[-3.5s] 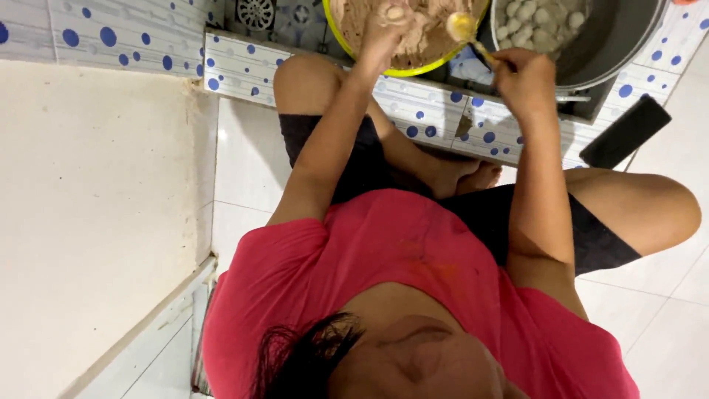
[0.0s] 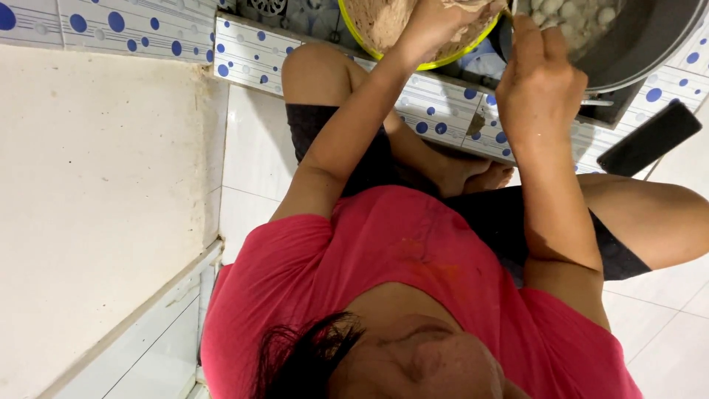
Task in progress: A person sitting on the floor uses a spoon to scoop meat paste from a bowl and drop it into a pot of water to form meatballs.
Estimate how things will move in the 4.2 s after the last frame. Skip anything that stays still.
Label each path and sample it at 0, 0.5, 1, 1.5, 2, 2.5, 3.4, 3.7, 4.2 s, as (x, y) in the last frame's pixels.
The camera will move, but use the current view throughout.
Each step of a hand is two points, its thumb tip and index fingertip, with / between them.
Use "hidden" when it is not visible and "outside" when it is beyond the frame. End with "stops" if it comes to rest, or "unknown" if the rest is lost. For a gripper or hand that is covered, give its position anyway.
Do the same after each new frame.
yellow-handled spoon: (506, 12) (488, 29) (580, 12) (575, 9) (610, 18) (594, 17) outside outside outside
left hand: (481, 12)/outside (457, 11)/outside (438, 12)/outside (430, 14)/(425, 9) outside (424, 8)/outside (431, 14)/(426, 14) outside outside
right hand: (524, 40)/(520, 16) (498, 42)/(487, 39) (591, 28)/(580, 33) (587, 43)/(580, 33) (630, 36)/(622, 26) (623, 43)/(611, 29) (613, 18)/(607, 11) (588, 7)/(579, 1) outside

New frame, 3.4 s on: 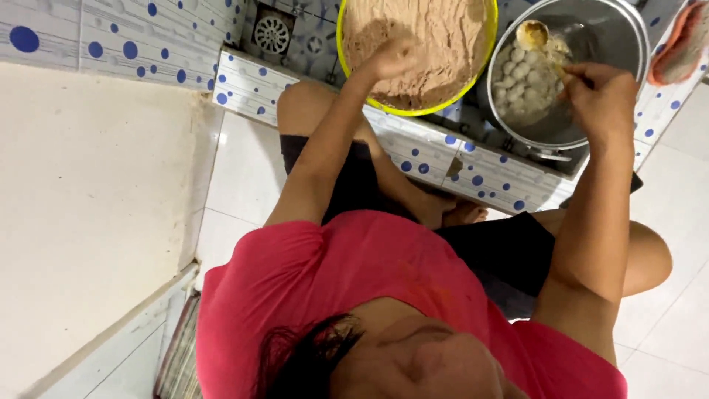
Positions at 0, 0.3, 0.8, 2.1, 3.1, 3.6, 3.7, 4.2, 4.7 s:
yellow-handled spoon: (547, 55) (527, 37) (526, 27) (530, 32) (527, 35) (522, 33) (521, 34) (519, 38) (506, 42)
meat paste ball: hidden hidden (436, 18) (443, 22) (446, 23) (448, 19) (450, 21) (453, 22) (459, 25)
left hand: (419, 55)/(414, 55) (437, 16)/outside (465, 37)/(458, 16) (472, 35)/outside (476, 37)/(467, 3) (477, 35)/(468, 12) (483, 42)/outside (469, 29)/(461, 14) (487, 49)/(477, 2)
right hand: (569, 73)/(564, 67) (548, 62)/(541, 56) (543, 55)/(534, 53) (544, 52)/(535, 48) (540, 55)/(530, 47) (538, 58)/(528, 47) (537, 60)/(526, 48) (536, 65)/(525, 47) (524, 76)/(518, 57)

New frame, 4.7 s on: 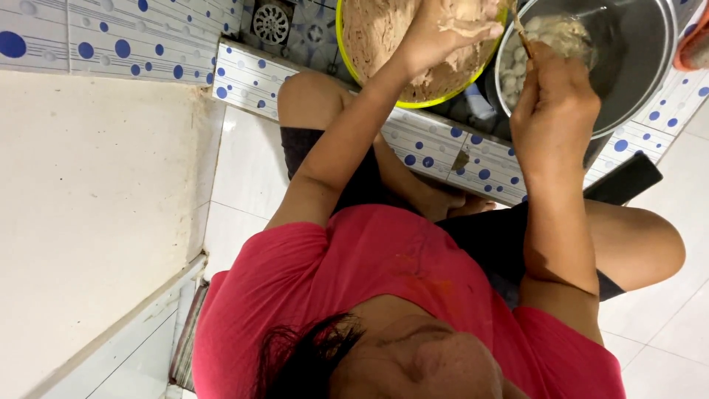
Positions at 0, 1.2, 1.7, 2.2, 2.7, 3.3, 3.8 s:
yellow-handled spoon: (518, 27) (541, 37) (559, 51) (556, 58) (581, 20) (590, 2) (534, 13)
meat paste ball: (468, 8) (530, 11) hidden hidden hidden hidden hidden
left hand: (498, 34)/outside (432, 46)/(436, 45) (425, 51)/(439, 25) (408, 72)/(437, 59) (436, 15)/(430, 1) (478, 14)/outside (488, 17)/outside
right hand: (538, 65)/(532, 43) (555, 58)/(548, 51) (567, 80)/(558, 71) (568, 84)/(560, 83) (586, 49)/(580, 44) (593, 7)/(586, 1) (538, 7)/(530, 19)

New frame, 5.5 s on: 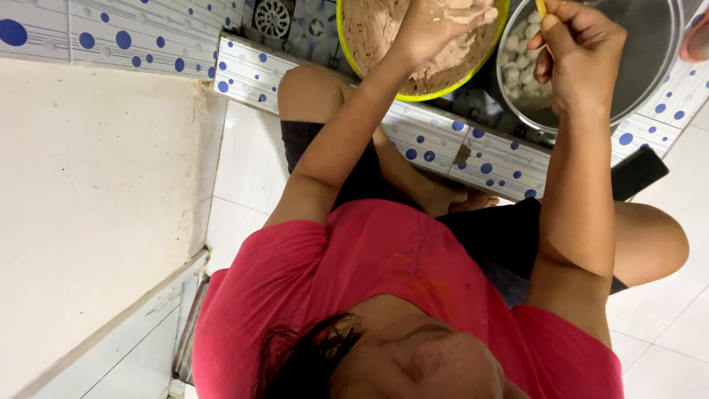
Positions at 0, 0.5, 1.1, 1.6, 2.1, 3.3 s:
yellow-handled spoon: (542, 10) (544, 8) (507, 19) (480, 40) (542, 23) (565, 20)
meat paste ball: hidden hidden (455, 3) (456, 11) (528, 3) hidden
right hand: (546, 14)/(537, 1) (553, 21)/(542, 1) (526, 59)/(520, 26) (496, 58)/(484, 54) (551, 43)/(547, 31) (571, 26)/(561, 21)

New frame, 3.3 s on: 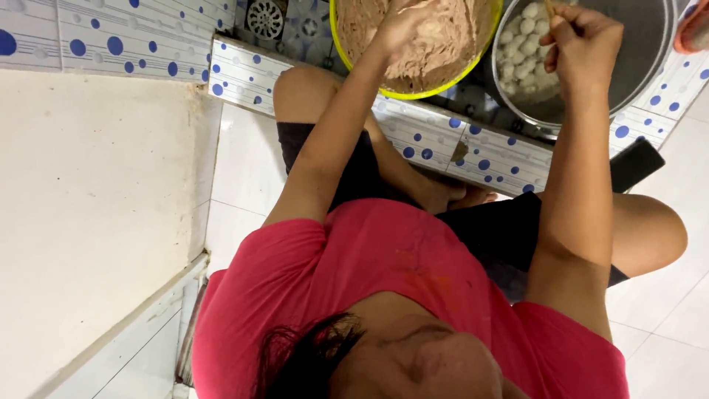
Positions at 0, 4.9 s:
yellow-handled spoon: (549, 9) (504, 23)
right hand: (556, 16)/(546, 10) (522, 49)/(512, 17)

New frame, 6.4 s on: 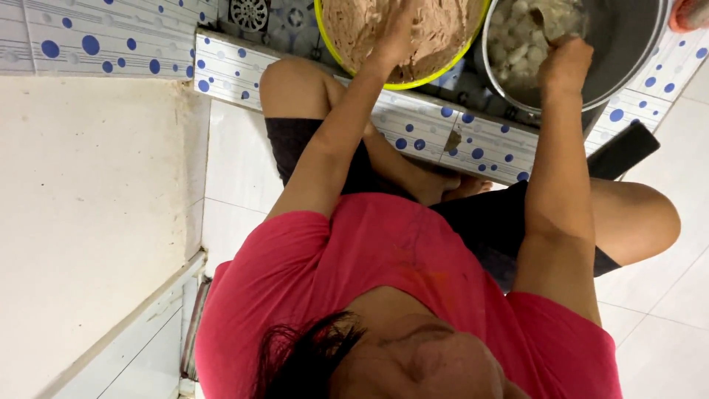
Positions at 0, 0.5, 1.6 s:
yellow-handled spoon: (543, 27) hidden (594, 30)
left hand: (416, 36)/outside (402, 31)/(404, 19) (439, 17)/outside
right hand: (559, 58)/(545, 48) (558, 73)/(546, 75) (602, 38)/(597, 31)

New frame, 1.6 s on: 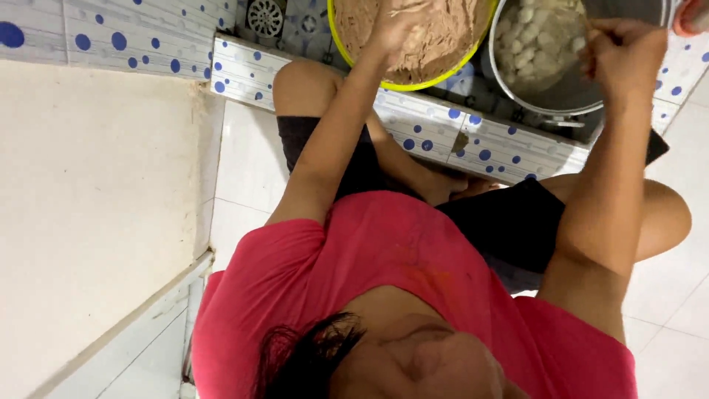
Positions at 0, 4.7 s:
yellow-handled spoon: (585, 22) (493, 46)
right hand: (592, 29)/(588, 23) (508, 68)/(499, 48)

